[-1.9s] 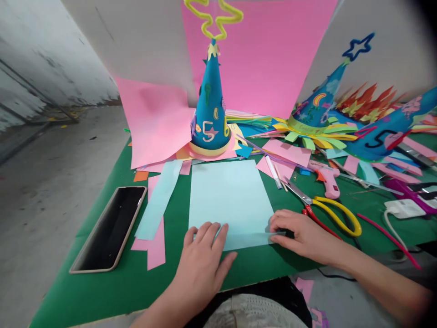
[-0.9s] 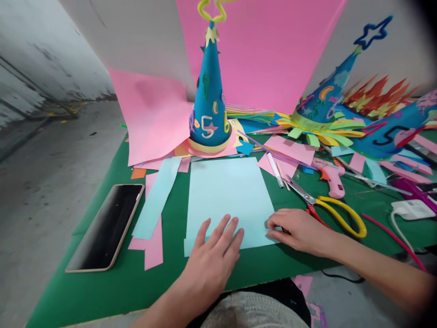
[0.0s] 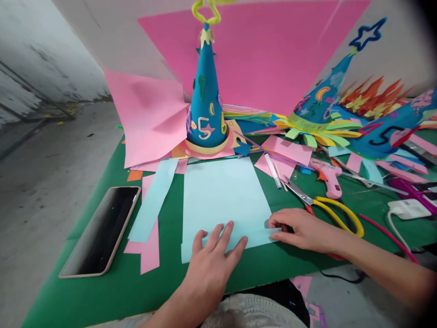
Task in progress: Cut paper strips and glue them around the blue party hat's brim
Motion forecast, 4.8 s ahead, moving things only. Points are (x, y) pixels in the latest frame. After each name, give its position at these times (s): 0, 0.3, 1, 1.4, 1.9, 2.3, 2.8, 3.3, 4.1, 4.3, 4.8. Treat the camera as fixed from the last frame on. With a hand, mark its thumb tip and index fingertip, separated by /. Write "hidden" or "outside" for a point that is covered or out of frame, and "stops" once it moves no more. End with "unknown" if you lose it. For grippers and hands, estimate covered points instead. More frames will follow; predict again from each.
left hand: (230, 257)/(243, 240) (222, 246)/(228, 245) (212, 244)/(211, 258) (218, 246)/(225, 235) (256, 298)/(251, 246) (258, 298)/(251, 246) (264, 298)/(251, 246) (262, 294)/(251, 246) (263, 294)/(250, 245) (263, 295)/(251, 246) (257, 297)/(249, 246)
right hand: (274, 236)/(277, 237) (277, 238)/(279, 240) (268, 238)/(274, 245) (265, 237)/(274, 241) (265, 235)/(271, 239) (265, 235)/(271, 237) (277, 265)/(264, 245) (263, 275)/(252, 248) (284, 264)/(275, 238) (291, 262)/(284, 234) (264, 272)/(253, 247)

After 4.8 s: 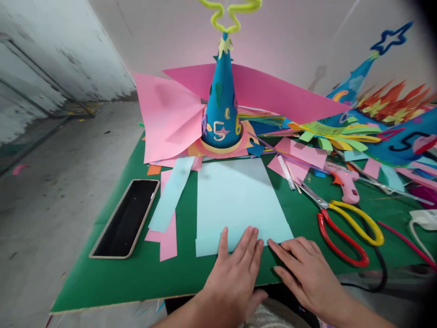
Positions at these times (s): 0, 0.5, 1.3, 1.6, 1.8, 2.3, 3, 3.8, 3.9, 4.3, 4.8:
left hand: (270, 292)/(261, 243) (227, 292)/(229, 244) (257, 300)/(246, 251) (254, 293)/(243, 249) (254, 292)/(242, 250) (254, 289)/(242, 249) (256, 290)/(243, 251) (202, 282)/(203, 256) (205, 282)/(204, 254) (266, 243)/(267, 222) (264, 244)/(266, 228)
right hand: (277, 269)/(266, 244) (277, 268)/(267, 243) (271, 275)/(259, 250) (251, 289)/(240, 254) (267, 281)/(257, 249) (284, 278)/(278, 240) (261, 296)/(250, 257) (292, 282)/(286, 249) (292, 280)/(286, 249) (316, 260)/(313, 234) (346, 221)/(339, 209)

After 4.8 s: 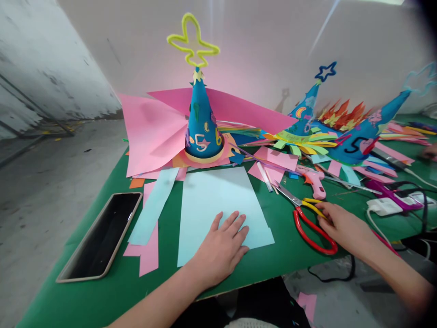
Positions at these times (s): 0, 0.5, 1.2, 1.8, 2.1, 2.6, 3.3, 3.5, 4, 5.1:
scissors with red and yellow handles: (305, 210) (326, 236) (319, 239) (309, 243) (310, 244) (311, 245) (305, 244) (300, 244) (300, 247) (286, 250)
left hand: (247, 246)/(249, 231) (253, 258)/(246, 239) (247, 241)/(241, 242) (247, 232)/(246, 230) (244, 236)/(264, 237) (247, 235)/(264, 235) (243, 235)/(265, 235) (246, 234)/(264, 235) (247, 232)/(264, 236) (254, 232)/(270, 232)
right hand: (319, 216)/(313, 207) (328, 238)/(320, 229) (326, 237)/(313, 229) (317, 246)/(303, 230) (322, 258)/(304, 231) (323, 256)/(305, 233) (316, 255)/(299, 234) (313, 255)/(296, 233) (311, 257)/(295, 236) (298, 261)/(282, 239)

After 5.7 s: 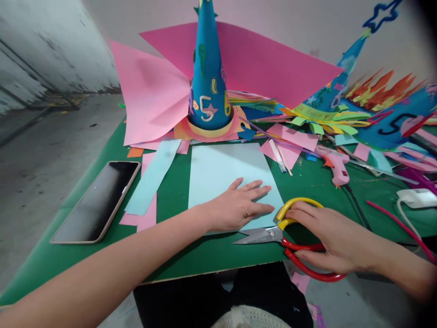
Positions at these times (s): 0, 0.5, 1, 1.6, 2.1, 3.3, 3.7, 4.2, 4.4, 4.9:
scissors with red and yellow handles: (287, 236) (281, 236) (276, 238) (268, 241) (264, 243) (289, 201) (290, 195) (290, 196) (294, 194) (321, 183)
narrow light blue paper strip: hidden hidden hidden hidden hidden hidden (244, 209) (162, 185) (166, 186) (166, 186)
left hand: (259, 215)/(271, 213) (247, 218)/(259, 215) (254, 219)/(264, 214) (237, 221)/(249, 211) (233, 224)/(245, 214) (241, 223)/(234, 214) (231, 216)/(236, 213) (164, 177)/(164, 177) (200, 193)/(203, 186) (237, 242)/(238, 206)
right hand: (299, 248)/(283, 223) (294, 249)/(280, 225) (288, 251)/(273, 225) (279, 255)/(264, 228) (273, 256)/(258, 229) (292, 215)/(287, 195) (292, 209)/(283, 193) (295, 209)/(286, 191) (300, 206)/(290, 190) (322, 195)/(333, 175)

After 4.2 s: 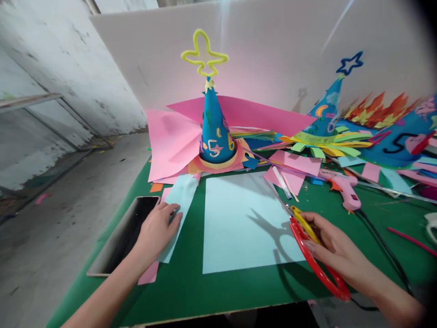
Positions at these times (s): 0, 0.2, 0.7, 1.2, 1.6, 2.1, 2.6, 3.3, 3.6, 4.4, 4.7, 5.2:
light blue paper sheet: (247, 220) (247, 220) (246, 219) (243, 219) (240, 214) (244, 220) stops
scissors with red and yellow handles: (299, 225) (302, 223) (333, 209) stops
left hand: (182, 210)/(181, 209) (212, 224)/(214, 216) (249, 276)/(249, 236) (249, 281)/(248, 237) (233, 255)/(245, 248) (215, 263)/(223, 266) (213, 237)/(216, 228) (271, 312)/(261, 255) (272, 316)/(261, 256) (269, 312)/(259, 256) (244, 253)/(239, 230) (235, 255)/(229, 273)
right hand: (304, 240)/(294, 220) (308, 237)/(297, 219) (335, 223)/(343, 200) (285, 259)/(268, 245) (282, 259)/(266, 235) (296, 256)/(287, 257) (280, 233)/(281, 237) (280, 232)/(278, 227) (280, 233)/(278, 226) (281, 231)/(279, 225) (285, 236)/(284, 236) (283, 258)/(280, 261)

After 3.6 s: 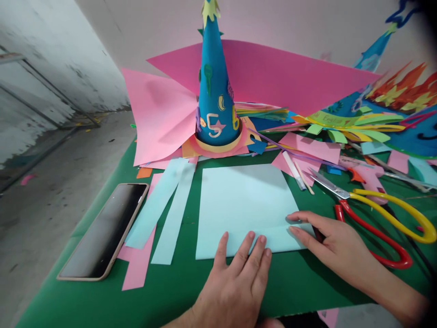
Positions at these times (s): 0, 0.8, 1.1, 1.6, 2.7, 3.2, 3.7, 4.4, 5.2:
left hand: (283, 327)/(269, 255) (280, 322)/(266, 256) (253, 259)/(245, 229) (241, 260)/(232, 278) (275, 317)/(271, 249) (274, 317)/(269, 248) (275, 321)/(273, 252) (274, 312)/(260, 251) (243, 271)/(246, 232)
right hand: (293, 231)/(288, 221) (294, 229)/(289, 219) (300, 235)/(296, 234) (300, 264)/(294, 264) (286, 233)/(293, 242) (287, 232)/(291, 238) (291, 226)/(287, 216) (280, 298)/(261, 266) (261, 292)/(243, 258)

